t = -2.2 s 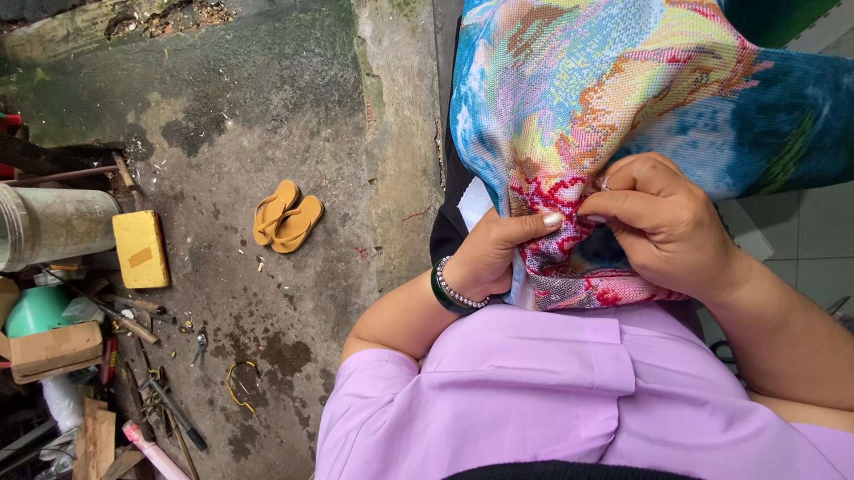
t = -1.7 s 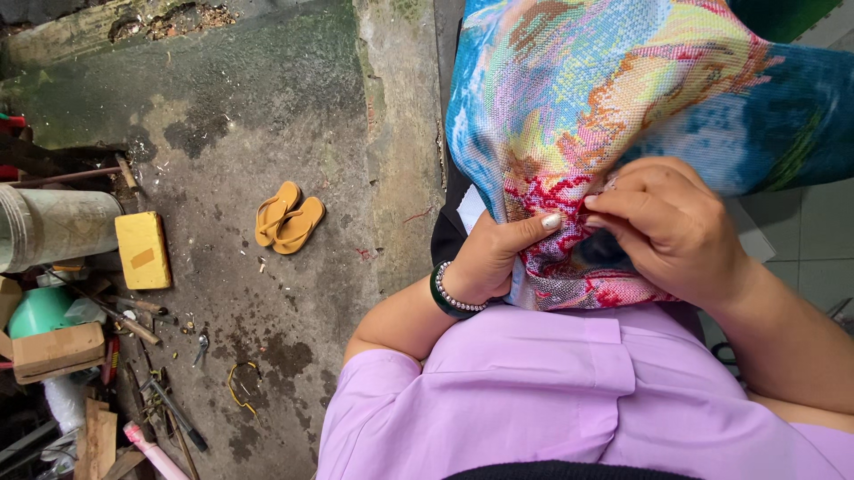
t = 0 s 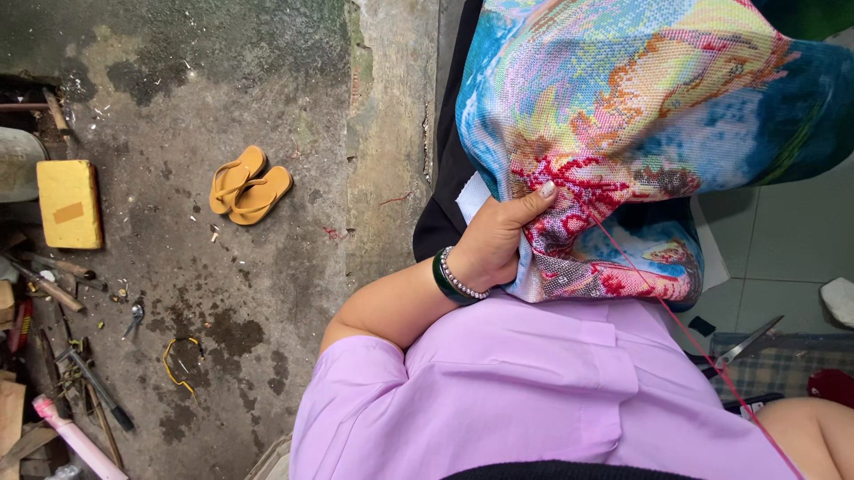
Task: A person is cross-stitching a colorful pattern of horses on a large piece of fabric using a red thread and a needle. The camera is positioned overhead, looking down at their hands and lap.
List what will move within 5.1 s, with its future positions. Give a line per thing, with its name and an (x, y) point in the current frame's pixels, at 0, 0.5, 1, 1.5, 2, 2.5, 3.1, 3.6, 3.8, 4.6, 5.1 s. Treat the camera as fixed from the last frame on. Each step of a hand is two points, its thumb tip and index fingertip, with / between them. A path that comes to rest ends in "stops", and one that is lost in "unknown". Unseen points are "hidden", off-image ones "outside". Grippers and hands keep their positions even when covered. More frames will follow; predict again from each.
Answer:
needle with red thread: hidden hidden (776, 232) (592, 226) (588, 208) (586, 206) (586, 205) (585, 210) stops
left hand: (563, 187)/(566, 169) (556, 179)/(560, 164) (550, 192)/(558, 168) (547, 218)/(568, 182) (556, 209)/(562, 172) (555, 210)/(560, 172) (558, 210)/(564, 169) stops

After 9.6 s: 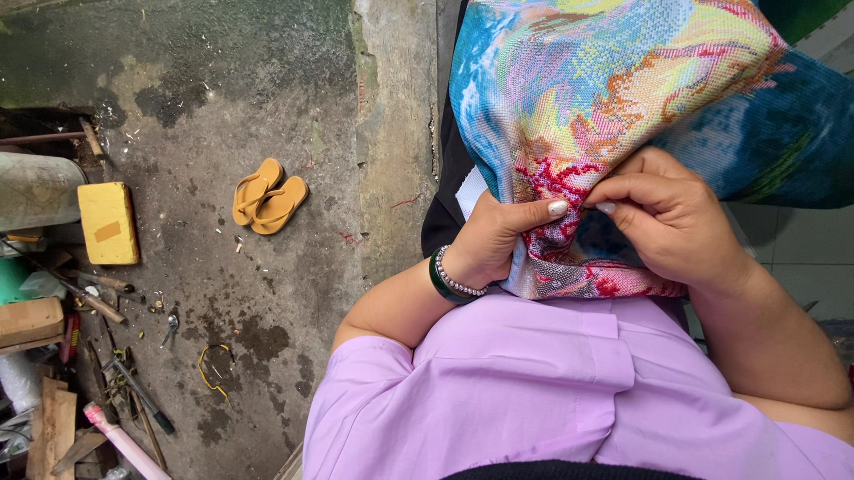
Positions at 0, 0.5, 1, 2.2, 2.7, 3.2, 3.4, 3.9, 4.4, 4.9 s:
needle with red thread: (583, 204) (583, 204) (587, 202) hidden hidden hidden (630, 244) (585, 199) stops
left hand: (564, 209)/(567, 168) (565, 208)/(569, 161) (569, 209)/(572, 165) (562, 189)/(559, 167) (558, 186)/(558, 164) (575, 189)/(569, 163) (563, 202)/(568, 161) stops

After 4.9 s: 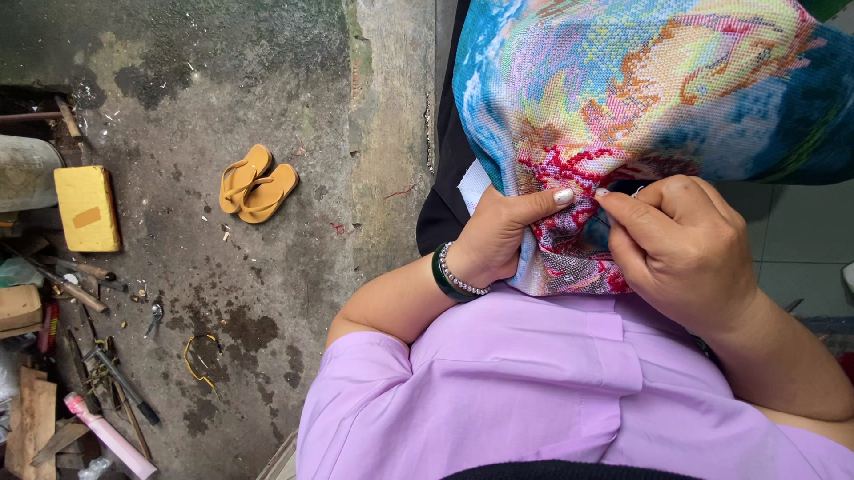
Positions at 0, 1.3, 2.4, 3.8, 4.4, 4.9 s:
needle with red thread: (592, 195) (597, 201) (599, 201) (597, 204) (609, 204) (575, 216)
left hand: (572, 197)/(579, 156) (576, 203)/(580, 157) (578, 202)/(581, 158) (579, 207)/(582, 161) (583, 212)/(587, 167) (585, 214)/(591, 170)
right hand: (622, 211)/(603, 197) (624, 200)/(604, 196) (620, 197)/(603, 196) (611, 198)/(602, 200) (622, 204)/(622, 195) (587, 238)/(577, 230)

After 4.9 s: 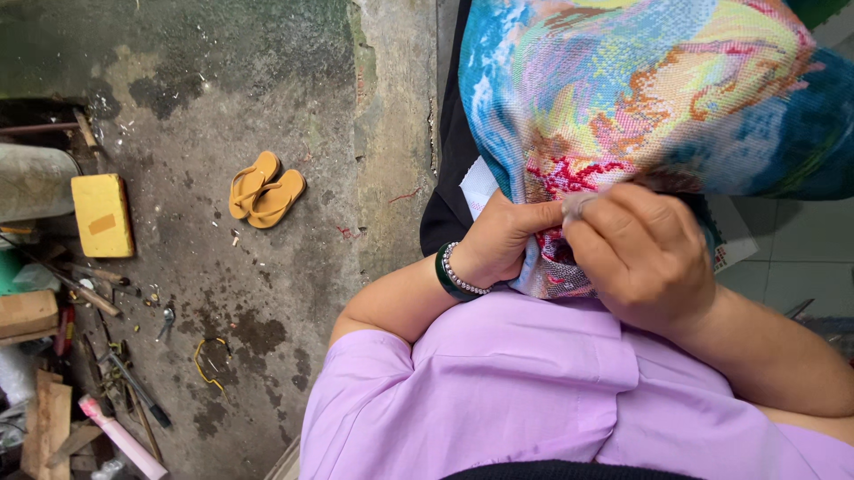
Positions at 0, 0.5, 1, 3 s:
colorful cross-stitch fabric: (630, 120) (614, 129) (625, 121) (642, 115)
needle with red thread: (566, 211) (671, 329) (584, 265) (674, 306)
left hand: (578, 210)/(583, 167) (573, 188)/(575, 164) (553, 185)/(554, 142) (529, 143)/(518, 116)
right hand: (578, 232)/(568, 225) (656, 365)/(633, 345) (636, 250)/(632, 224) outside

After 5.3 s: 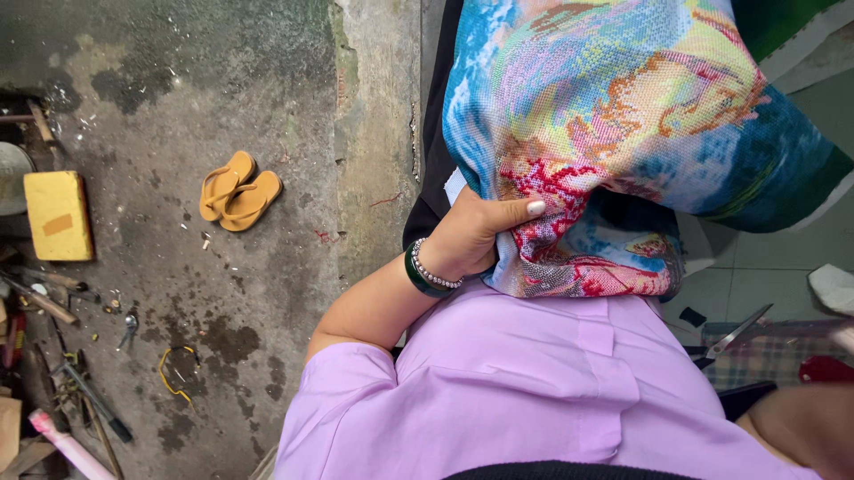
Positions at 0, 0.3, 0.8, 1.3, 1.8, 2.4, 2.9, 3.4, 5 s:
needle with red thread: hidden (579, 199) (582, 189) (573, 201) (573, 204) (574, 210) (575, 212) (584, 210) (632, 145)
left hand: (554, 201)/(551, 161) (546, 205)/(551, 161) (553, 203)/(558, 162) (553, 209)/(560, 168) (555, 210)/(561, 171) (557, 211)/(559, 160) (558, 213)/(559, 159) (563, 216)/(560, 155) (557, 207)/(554, 163)

